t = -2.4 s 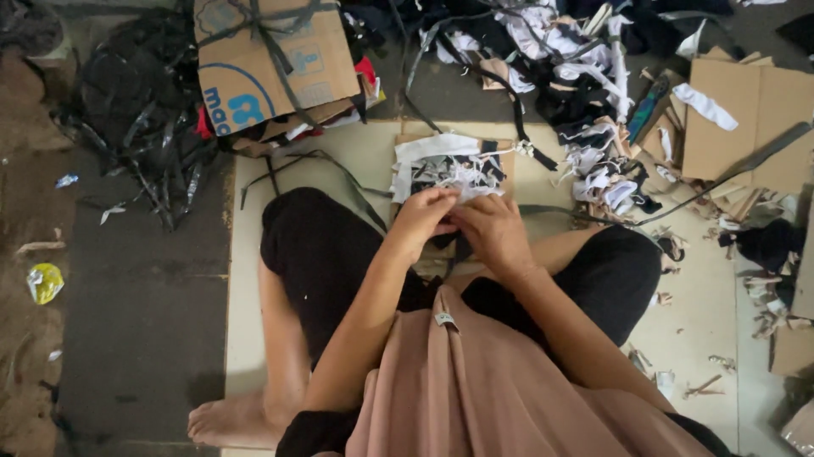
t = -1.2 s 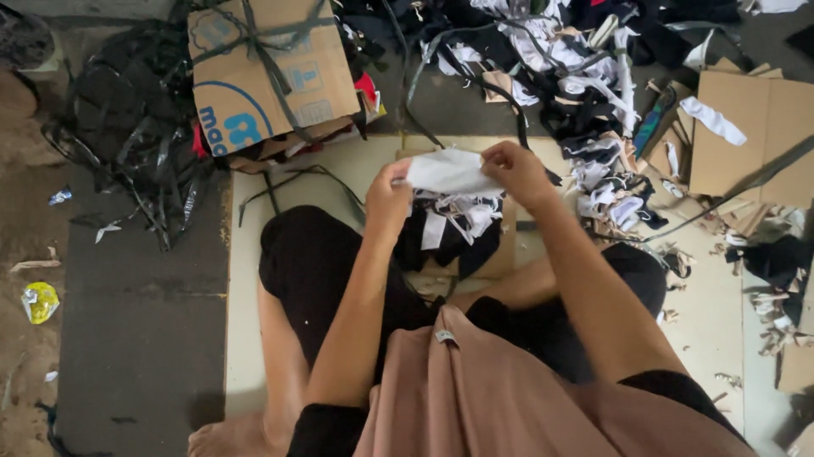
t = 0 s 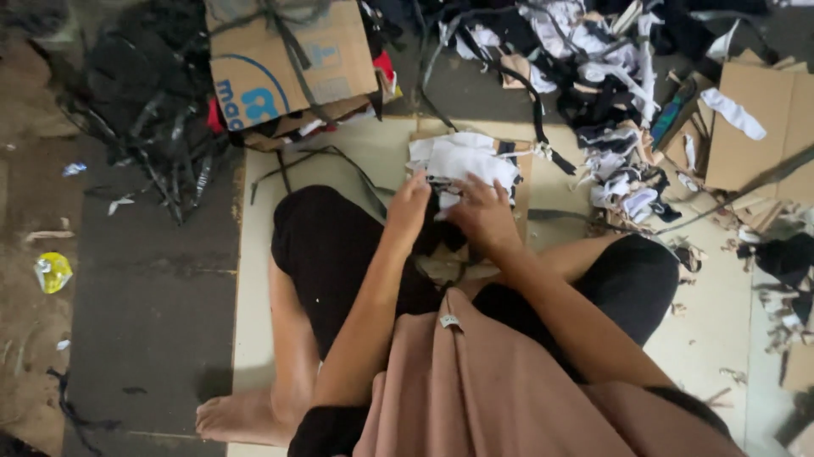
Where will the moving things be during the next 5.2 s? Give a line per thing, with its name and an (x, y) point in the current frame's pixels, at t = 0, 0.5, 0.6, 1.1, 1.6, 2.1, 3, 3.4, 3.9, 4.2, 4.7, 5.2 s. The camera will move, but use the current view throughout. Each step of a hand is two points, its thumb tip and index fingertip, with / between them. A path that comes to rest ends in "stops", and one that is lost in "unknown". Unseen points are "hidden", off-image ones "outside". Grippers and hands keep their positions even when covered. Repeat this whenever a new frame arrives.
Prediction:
short white fabric strip: hidden (494, 197) (491, 198) (486, 200) (481, 206) (470, 182) (464, 170) (464, 170) (464, 170) (464, 170) (464, 170) hidden
small white fabric scrap: hidden hidden hidden hidden hidden hidden hidden hidden hidden (628, 64) (633, 70) (482, 204)
left hand: (429, 184)/(423, 169) (477, 200)/(471, 180) (476, 199)/(471, 179) (489, 210)/(489, 197) (480, 202)/(473, 200) (447, 180)/(448, 177) (450, 207)/(440, 178) (459, 208)/(445, 176) (508, 198)/(490, 164) (515, 189)/(495, 154) (496, 165)/(487, 149) (471, 204)/(473, 187)
right hand: (451, 217)/(449, 211) (508, 185)/(508, 185) (507, 189)/(508, 191) (495, 188)/(494, 189) (473, 213)/(476, 208) (477, 182)/(479, 182) (448, 219)/(450, 184) (452, 218)/(451, 184) (524, 162)/(524, 148) (593, 98)/(602, 83) (651, 67)/(646, 88) (506, 195)/(495, 197)

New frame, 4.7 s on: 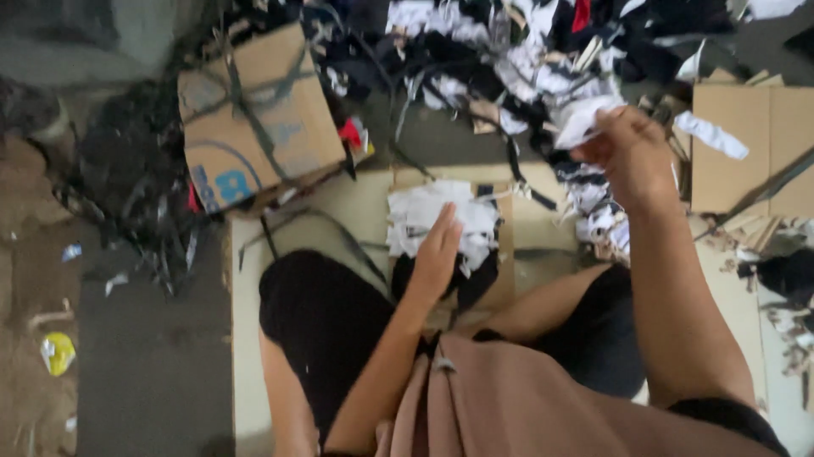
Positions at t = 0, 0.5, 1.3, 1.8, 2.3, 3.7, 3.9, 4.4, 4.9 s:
small white fabric scrap: (580, 121) (452, 265) (504, 193) (482, 237) (460, 222) hidden hidden hidden hidden
narrow white fabric strip: hidden hidden hidden hidden (623, 238) (644, 216) (584, 253) (483, 282) (508, 207)
left hand: (459, 227)/(453, 205) (441, 266)/(442, 246) (493, 204)/(496, 199) (472, 229)/(480, 207) (469, 293)/(471, 251) (532, 250)/(531, 229) (525, 244)/(521, 222) (471, 257)/(462, 227) (502, 195)/(512, 163)
right hand: (599, 114)/(597, 135) (475, 253)/(467, 252) (515, 188)/(513, 175) (487, 268)/(484, 247) (472, 243)/(476, 210) (642, 220)/(640, 215) (584, 228)/(576, 229) (479, 279)/(479, 259) (510, 232)/(517, 227)

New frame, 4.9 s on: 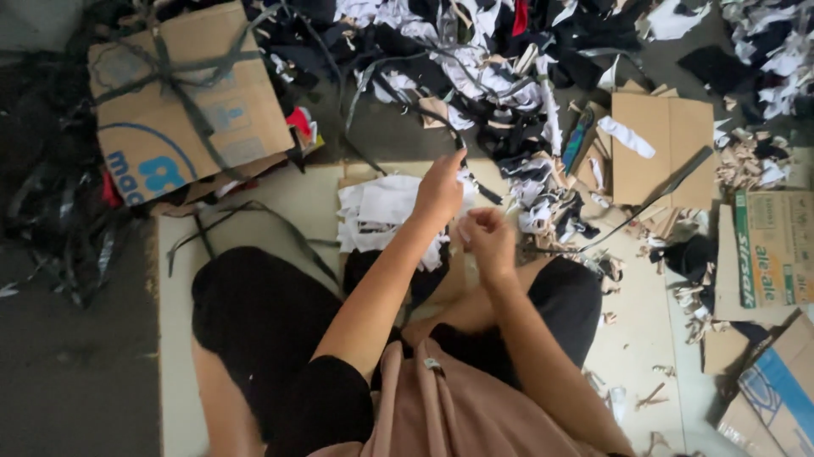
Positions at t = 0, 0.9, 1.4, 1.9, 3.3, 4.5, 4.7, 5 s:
narrow white fabric strip: (463, 193) (448, 217) stops
left hand: (456, 184)/(465, 153) (445, 206)/(445, 177) (453, 222)/(459, 186) (448, 240)/(450, 206) (447, 241)/(448, 207) (428, 208)/(419, 172) (440, 181)/(430, 143) (420, 188)/(409, 157)
right hand: (463, 221)/(470, 216) (414, 256)/(437, 226) (417, 276)/(433, 237) (482, 223)/(481, 212) (702, 264)/(712, 252) (491, 137)/(488, 130) (483, 101)/(484, 96) (472, 89)/(481, 86)

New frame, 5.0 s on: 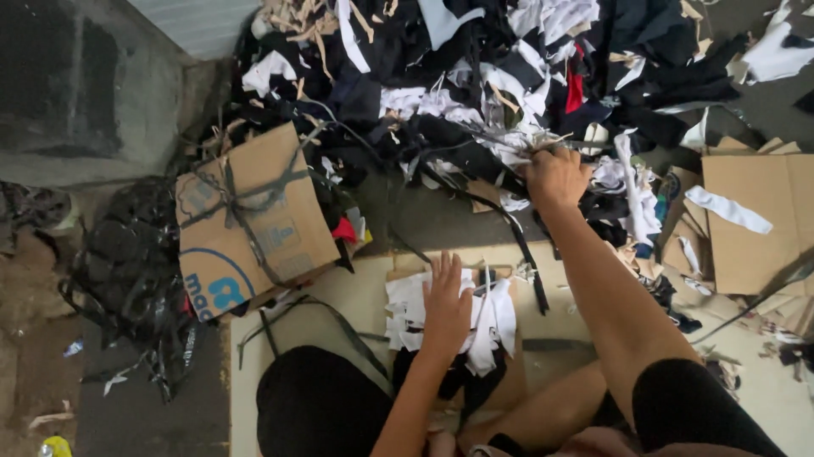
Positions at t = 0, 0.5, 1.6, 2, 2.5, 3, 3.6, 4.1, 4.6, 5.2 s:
large white fabric scrap with tail: (534, 152) (536, 256) outside outside outside outside (439, 430) (393, 393) (415, 405) (415, 405)
long tapered white fabric scrap: hidden hidden hidden hidden hidden hidden (483, 439) (483, 439) (483, 439) (487, 422)
left hand: (471, 289)/(458, 255) (525, 287)/(521, 260) (627, 440)/(632, 419) outside outside/(591, 444) outside/(525, 414) (430, 387)/(425, 363) (426, 383)/(404, 345) (433, 367)/(416, 336) (404, 374)/(388, 339)
right hand: (528, 168)/(538, 163) (560, 274)/(564, 265) (676, 417)/(698, 391) (726, 455)/(718, 435) (693, 445)/(681, 449) outside (450, 346)/(455, 334) (434, 355)/(412, 331) (433, 370)/(419, 336) (456, 388)/(435, 346)

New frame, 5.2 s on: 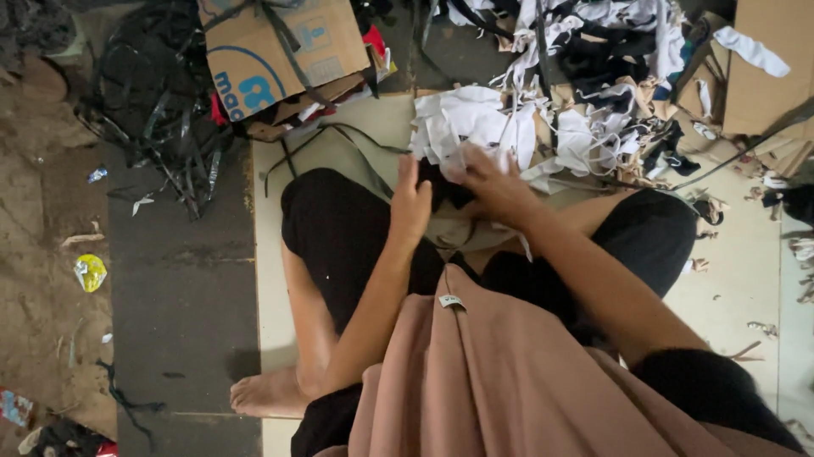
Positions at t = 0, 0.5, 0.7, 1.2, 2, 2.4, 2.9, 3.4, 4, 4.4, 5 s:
long tapered white fabric scrap: (503, 210) (507, 198) (493, 199) (473, 150) (463, 177) (466, 161) (466, 161) (466, 161) (466, 161) hidden hidden
oval white fabric scrap: (574, 141) (574, 141) (574, 141) (574, 141) (574, 141) (574, 141) (574, 141) (574, 141) (601, 150) (473, 155) (482, 157)
left hand: (426, 182)/(412, 155) (485, 198)/(486, 195) (485, 195)/(486, 188) (460, 163)/(468, 134) (442, 188)/(434, 162) (465, 208)/(459, 169) (468, 206)/(459, 170) (503, 182)/(506, 144) (580, 155)/(586, 151) (444, 139)/(449, 143) (465, 218)/(464, 183)
right hand: (469, 212)/(454, 170) (502, 211)/(507, 204) (485, 230)/(485, 221) (470, 148)/(474, 133) (489, 196)/(490, 182) (463, 207)/(460, 172) (496, 189)/(491, 171) (594, 155)/(594, 152) (619, 149)/(618, 139) (501, 145)/(497, 147) (473, 220)/(467, 183)

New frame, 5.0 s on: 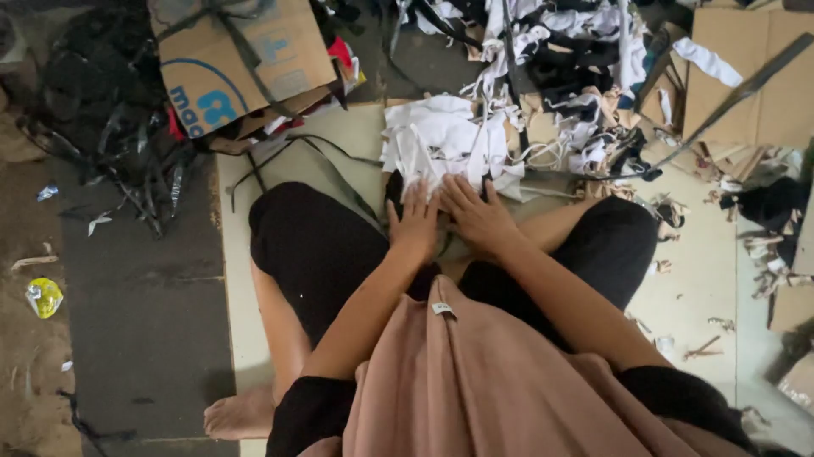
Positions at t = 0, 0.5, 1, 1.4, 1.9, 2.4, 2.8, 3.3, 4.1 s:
thin white fabric scrap: (509, 180) (519, 166) (519, 130) (453, 180) (442, 162) stops
left hand: (438, 224)/(436, 189) (504, 190)/(512, 176) (516, 137)/(515, 135) (442, 189)/(443, 174) (434, 224)/(443, 191) (462, 212)/(462, 178) (547, 140)/(562, 101) (575, 112)/(583, 93) (597, 106)/(606, 95)
right hand: (447, 227)/(440, 190) (518, 185)/(518, 186) (522, 140)/(526, 133) (467, 183)/(469, 179) (448, 204)/(440, 173) (466, 188)/(458, 171) (593, 125)/(602, 115) (595, 108)/(601, 103) (603, 108)/(608, 99)

